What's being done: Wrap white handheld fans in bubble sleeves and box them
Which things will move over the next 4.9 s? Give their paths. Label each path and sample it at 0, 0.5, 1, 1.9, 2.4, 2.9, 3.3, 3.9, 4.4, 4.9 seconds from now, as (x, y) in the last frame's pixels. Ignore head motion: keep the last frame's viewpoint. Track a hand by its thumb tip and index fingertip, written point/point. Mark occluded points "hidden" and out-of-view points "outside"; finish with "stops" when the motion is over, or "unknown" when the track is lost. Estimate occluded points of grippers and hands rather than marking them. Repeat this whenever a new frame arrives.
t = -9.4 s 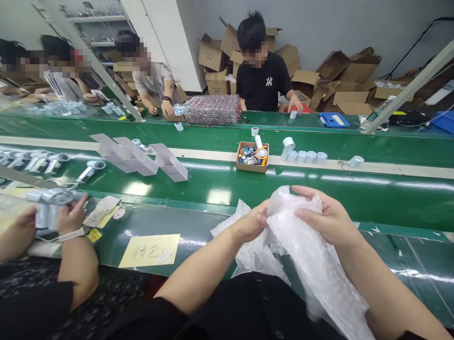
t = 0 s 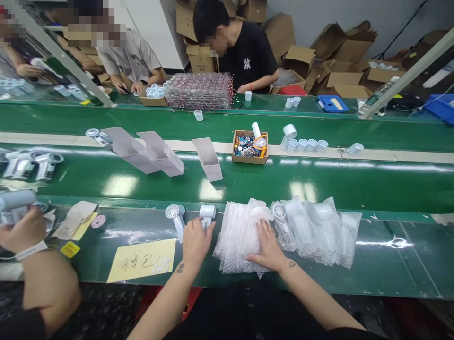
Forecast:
stack of bubble sleeves: (243, 236) (253, 234) stops
white handheld fan: (206, 218) (250, 230) (339, 273) (310, 296) (316, 299) (310, 286) (315, 297) (311, 289) (231, 184) (233, 155)
bubble sleeve: hidden hidden (261, 241) (274, 248) (292, 256) (291, 258) (296, 269) (307, 280) (228, 181) (232, 154)
small white carton: (209, 161) (209, 161) (209, 161) (209, 161) (209, 161) (209, 161) (209, 161) (209, 161) (209, 161) (237, 164)
left hand: (215, 224)/(206, 220) (251, 240)/(247, 237) (262, 269)/(264, 274) (288, 250)/(280, 252) (302, 301)/(317, 301) (308, 296)/(313, 293) (309, 294)/(326, 286) (298, 275)/(292, 258) (220, 171)/(215, 176) (234, 152)/(228, 151)
right hand: (248, 257)/(256, 224) (281, 231)/(270, 225) (336, 262)/(331, 258) (309, 290)/(299, 266) (314, 281)/(302, 254) (303, 260)/(306, 265) (298, 263)/(303, 263) (348, 286)/(348, 287) (263, 178)/(260, 153) (241, 174)/(242, 158)

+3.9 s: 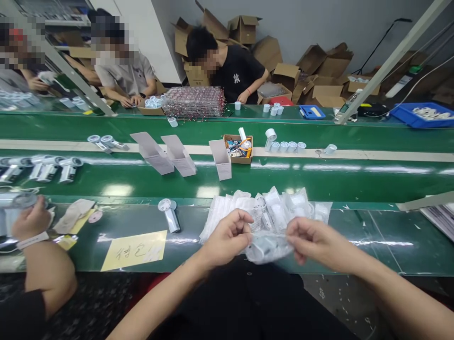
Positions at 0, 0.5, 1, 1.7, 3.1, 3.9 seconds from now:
white handheld fan: (267, 248) (212, 165) (219, 142) (251, 158) (269, 159) (269, 159)
white handheld fan: (170, 213) (170, 213) (170, 213) (170, 213) (278, 213) (278, 253)
bubble sleeve: (268, 246) (211, 162) (219, 140) (251, 156) (269, 157) (269, 157)
bubble sleeve: hidden hidden hidden hidden (248, 229) (251, 219)
small white carton: (221, 161) (221, 161) (223, 159) (250, 164) (269, 162) (269, 162)
left hand: (252, 233)/(250, 223) (198, 162)/(195, 167) (216, 150)/(210, 149) (251, 175)/(252, 169) (254, 254)/(253, 255) (255, 224)/(256, 227)
right hand: (287, 238)/(290, 241) (238, 170)/(236, 150) (225, 171)/(226, 157) (255, 174)/(252, 158) (273, 197)/(270, 201) (271, 245)/(267, 236)

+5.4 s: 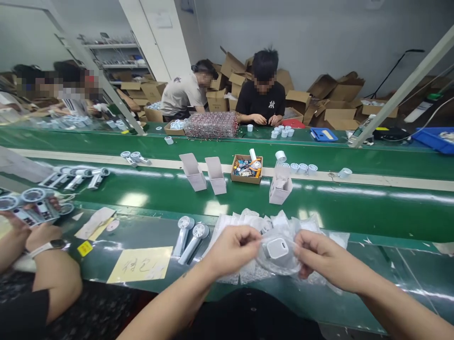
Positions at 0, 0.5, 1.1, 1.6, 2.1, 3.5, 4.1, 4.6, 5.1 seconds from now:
white handheld fan: (277, 251) (222, 208) (213, 174) (243, 184) (265, 185) stops
white handheld fan: (194, 242) (194, 242) (194, 242) (196, 241) (198, 239) (289, 285) (284, 285) (285, 285) (295, 303)
bubble sleeve: (277, 254) (221, 209) (212, 174) (243, 183) (265, 183) stops
bubble sleeve: hidden hidden hidden hidden hidden (258, 241) (261, 243) (266, 251) (280, 276)
small white carton: (216, 177) (216, 177) (230, 187) (242, 186) (264, 188) stops
left hand: (261, 246)/(262, 247) (230, 214)/(229, 192) (205, 169)/(199, 169) (247, 199)/(247, 194) (195, 250)/(189, 256) (265, 261)/(262, 262) (259, 251)/(264, 249) (270, 275)/(279, 275) (270, 291)/(273, 284)
right hand: (290, 254)/(299, 262) (224, 189)/(229, 195) (229, 189)/(228, 175) (246, 194)/(246, 180) (255, 199)/(256, 193) (291, 269)/(273, 262) (278, 266)/(274, 258) (277, 261)/(279, 262) (298, 295)/(307, 305)

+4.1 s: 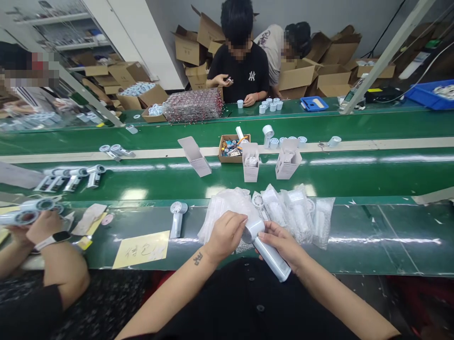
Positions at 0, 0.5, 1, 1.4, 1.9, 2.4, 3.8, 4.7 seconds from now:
white handheld fan: (268, 248) (270, 249) (274, 262) (250, 223) (180, 177) (174, 139) (217, 152) (215, 152)
bubble sleeve: (245, 215) (248, 222) (263, 242) (258, 225) (192, 185) (185, 150) (220, 156) (220, 158)
small white carton: (196, 158) (196, 158) (196, 158) (196, 158) (196, 158) (206, 167) (220, 166) (220, 164)
left hand: (242, 223)/(248, 220) (253, 242)/(261, 241) (254, 255)/(257, 249) (242, 228)/(239, 205) (176, 179)/(175, 181) (169, 148)/(168, 153) (214, 172)/(216, 159) (218, 166)/(219, 150)
right hand: (260, 233)/(259, 228) (261, 229)/(264, 231) (278, 255)/(287, 262) (271, 210)/(276, 220) (216, 168)/(208, 149) (209, 172)/(208, 154) (216, 164)/(218, 157) (220, 172)/(222, 160)

